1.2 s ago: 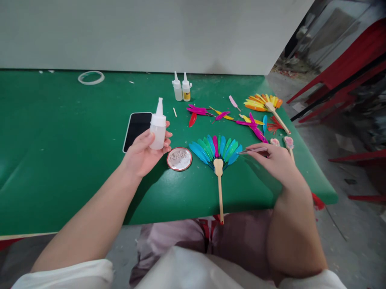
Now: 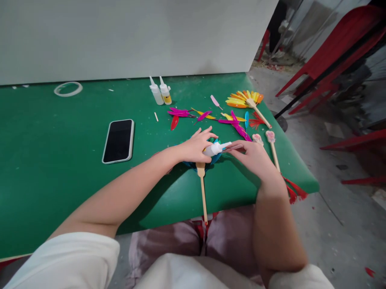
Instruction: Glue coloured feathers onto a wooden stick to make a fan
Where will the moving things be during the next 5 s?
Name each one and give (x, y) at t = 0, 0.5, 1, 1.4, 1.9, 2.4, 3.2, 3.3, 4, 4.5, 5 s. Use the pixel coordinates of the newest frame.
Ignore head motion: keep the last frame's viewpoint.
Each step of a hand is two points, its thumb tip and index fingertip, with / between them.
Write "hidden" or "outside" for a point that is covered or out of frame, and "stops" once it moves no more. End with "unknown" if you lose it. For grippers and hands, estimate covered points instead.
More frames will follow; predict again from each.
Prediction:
white glue bottle with yellow label: (214, 149) (214, 148) (214, 147) (217, 145) (218, 148) (218, 148) (216, 144) (216, 143) (210, 137) (213, 141) (216, 146)
left hand: (209, 161)/(215, 154) (210, 160)/(215, 154) (209, 158)/(217, 149) (212, 157)/(222, 144) (213, 158)/(222, 147) (213, 157)/(222, 146) (211, 154)/(219, 146) (211, 154)/(219, 146) (206, 148)/(213, 138) (209, 152)/(216, 145) (210, 157)/(218, 151)

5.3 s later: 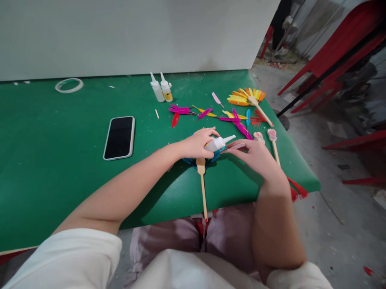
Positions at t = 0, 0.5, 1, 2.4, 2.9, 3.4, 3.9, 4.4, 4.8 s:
white glue bottle with yellow label: (218, 144) (218, 145) (217, 146) (192, 134) (131, 143) (132, 142) (120, 140) (103, 137) (108, 142)
pink tweezers: (236, 148) (236, 148) (236, 148) (233, 155) (211, 143) (173, 155) (174, 156) (173, 158) (176, 153)
left hand: (211, 156)/(218, 151) (212, 157)/(219, 150) (211, 158)/(218, 150) (197, 146)/(203, 137) (144, 145)/(140, 144) (140, 147)/(131, 141) (122, 145)/(124, 136) (86, 137)/(109, 135) (85, 133)/(111, 138)
right hand: (227, 150)/(226, 151) (228, 150)/(226, 151) (228, 150)/(226, 151) (229, 155)/(228, 158) (203, 143)/(209, 142) (161, 159)/(160, 157) (163, 160)/(163, 157) (164, 162)/(163, 161) (167, 155)/(167, 154)

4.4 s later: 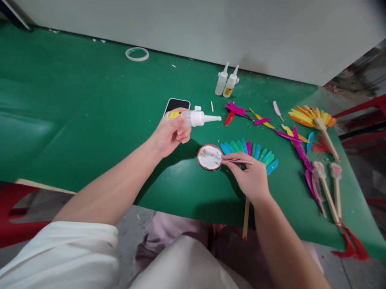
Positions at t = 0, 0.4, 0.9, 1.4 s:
right hand: (225, 161)/(224, 159) (231, 155)/(229, 154) (232, 154)/(231, 152) (229, 156)/(227, 154)

